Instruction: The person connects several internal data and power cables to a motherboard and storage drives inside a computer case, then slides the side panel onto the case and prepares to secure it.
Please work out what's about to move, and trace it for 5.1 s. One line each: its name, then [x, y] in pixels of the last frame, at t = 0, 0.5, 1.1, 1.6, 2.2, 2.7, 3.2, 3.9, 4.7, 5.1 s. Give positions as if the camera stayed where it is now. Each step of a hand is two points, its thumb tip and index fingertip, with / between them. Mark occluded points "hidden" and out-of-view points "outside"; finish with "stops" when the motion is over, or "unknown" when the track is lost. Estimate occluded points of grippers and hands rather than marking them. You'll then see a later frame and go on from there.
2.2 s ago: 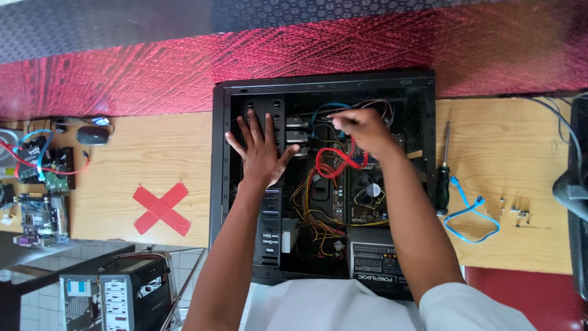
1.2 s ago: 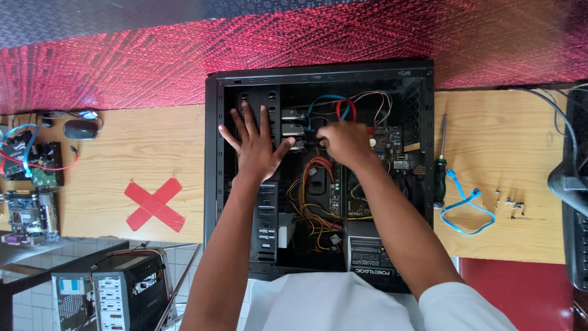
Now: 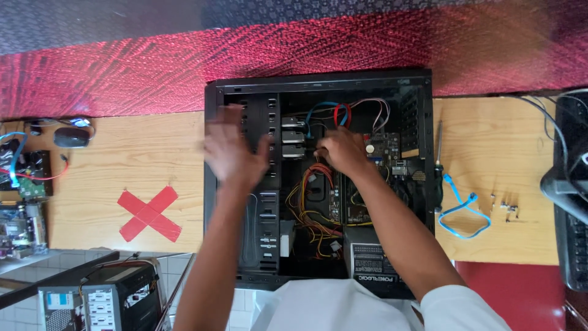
red SATA cable: [343, 113] [342, 109] [341, 106] [339, 109] [340, 107] [339, 108] [338, 109] [360, 130] [353, 149] [350, 146]
left hand: [268, 142]/[234, 108] [229, 146]/[213, 129] [236, 137]/[217, 119] [235, 134]/[218, 120] [236, 135]/[221, 120] [231, 137]/[218, 124] [234, 138]/[221, 126] [243, 136]/[226, 119] [251, 136]/[233, 120] [251, 134]/[234, 120]
right hand: [317, 151]/[320, 150] [316, 150]/[323, 152] [316, 147]/[318, 147] [311, 144]/[315, 146] [311, 146]/[316, 144] [311, 149]/[319, 148] [312, 149]/[315, 149] [408, 140]/[436, 138] [394, 189]/[422, 187] [383, 194]/[403, 199]

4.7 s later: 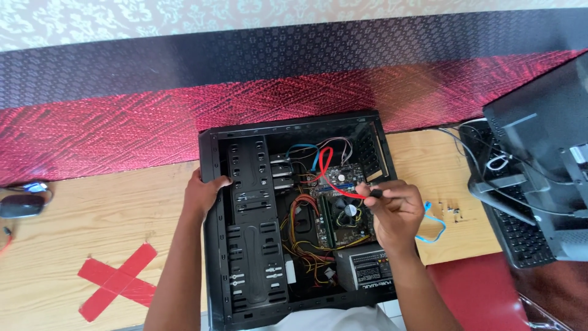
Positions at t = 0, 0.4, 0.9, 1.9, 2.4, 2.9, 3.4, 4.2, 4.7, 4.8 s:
red SATA cable: [327, 173] [325, 171] [334, 187] [348, 206] [327, 191] [322, 187] stops
left hand: [229, 180]/[207, 169] [229, 178]/[208, 168] [228, 181]/[211, 176] [335, 235]/[350, 215] [336, 233]/[336, 197] [336, 231]/[332, 196] [333, 230]/[331, 203] stops
right hand: [365, 199]/[386, 194] [358, 206]/[374, 205] [347, 203]/[349, 191] [364, 164]/[363, 155] [314, 172]/[317, 171] [312, 173]/[315, 171] [312, 173]/[311, 169] [313, 171]/[312, 169] [323, 166]/[318, 166] [320, 168]/[317, 169]

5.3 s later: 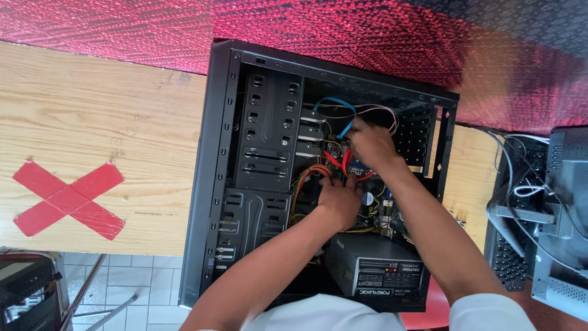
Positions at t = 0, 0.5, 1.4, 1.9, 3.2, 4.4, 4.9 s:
red SATA cable: [347, 165] [345, 166] [346, 164] [368, 176] [363, 160] [333, 146] [333, 146]
left hand: [350, 213]/[358, 188] [351, 215]/[358, 189] [354, 216]/[359, 188] [356, 215]/[362, 188] [349, 164]/[338, 157] [328, 154]/[325, 144] [329, 154]/[325, 143]
right hand: [349, 145]/[347, 140] [350, 147]/[348, 142] [349, 144]/[345, 138] [407, 148]/[405, 137] [423, 172]/[419, 165] [346, 157]/[342, 148] [349, 155]/[342, 147]

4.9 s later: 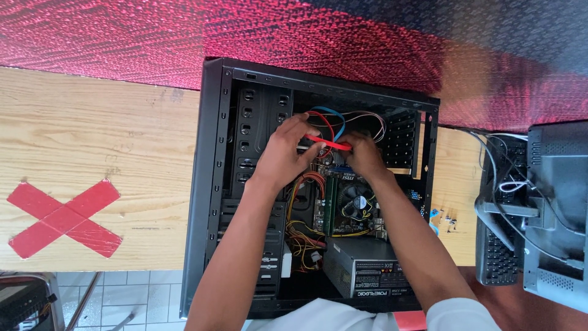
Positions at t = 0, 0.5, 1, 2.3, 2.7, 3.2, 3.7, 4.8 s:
red SATA cable: [326, 142] [327, 143] [326, 145] [324, 145] [327, 148] [336, 142] [356, 145] [442, 230]
blue SATA cable: [434, 219] [434, 219] [434, 219] [434, 219] [434, 219] [434, 219] [411, 227] [404, 300]
left hand: [322, 147]/[318, 137] [321, 148]/[319, 139] [322, 149]/[319, 138] [320, 148]/[318, 137] [325, 152]/[321, 142] [333, 150]/[312, 138] [351, 167]/[354, 158] [392, 308]/[396, 292]
right hand: [342, 151]/[335, 143] [338, 151]/[333, 142] [340, 153]/[334, 147] [339, 155]/[333, 147] [346, 152]/[344, 149] [445, 205]/[441, 208] [420, 228]/[425, 228] [418, 315]/[423, 307]

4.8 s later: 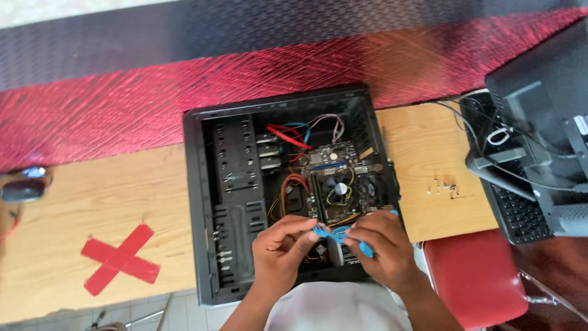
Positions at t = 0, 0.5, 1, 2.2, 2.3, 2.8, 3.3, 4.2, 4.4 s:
blue SATA cable: [342, 235] [348, 199] [339, 218] [324, 202] [325, 197] [326, 177] [362, 248] [358, 163] [349, 181]
left hand: [313, 234]/[315, 222] [288, 239]/[287, 228] [274, 235]/[279, 221] [273, 238]/[274, 220] [276, 237]/[280, 220] [279, 231]/[282, 215] [313, 237]/[309, 221] [252, 204]/[256, 195] [211, 238]/[176, 231]
right hand: [346, 240]/[348, 232] [369, 235]/[360, 226] [373, 213]/[371, 197] [378, 213]/[368, 200] [381, 215]/[370, 205] [385, 218]/[362, 219] [367, 192]/[365, 176] [301, 205]/[295, 200] [297, 219]/[302, 213]

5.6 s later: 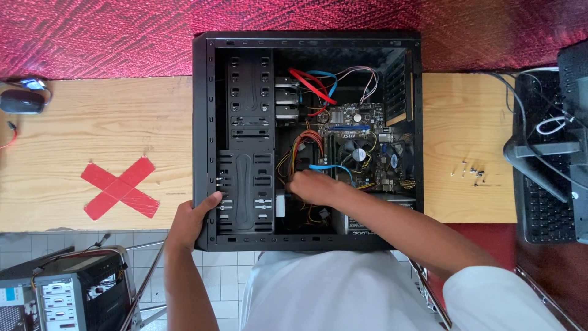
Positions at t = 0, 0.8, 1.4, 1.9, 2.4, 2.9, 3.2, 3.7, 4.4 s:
blue SATA cable: [334, 168] [340, 169] [345, 168] [345, 167] [345, 166] [345, 186] [352, 172] [340, 198] [346, 207]
left hand: [228, 191]/[221, 213] [232, 188]/[225, 213] [235, 194]/[226, 216] [234, 194]/[226, 212] [232, 193]/[225, 211] [236, 200]/[201, 179] [241, 201]/[229, 183] [332, 190]/[327, 162] [352, 196]/[350, 160]
right hand: [295, 194]/[306, 197] [299, 195]/[311, 198] [305, 194]/[310, 195] [300, 187]/[308, 192] [305, 196]/[313, 197] [343, 158]/[344, 141] [357, 165]/[355, 157] [365, 226]/[364, 225] [361, 247]/[360, 252]

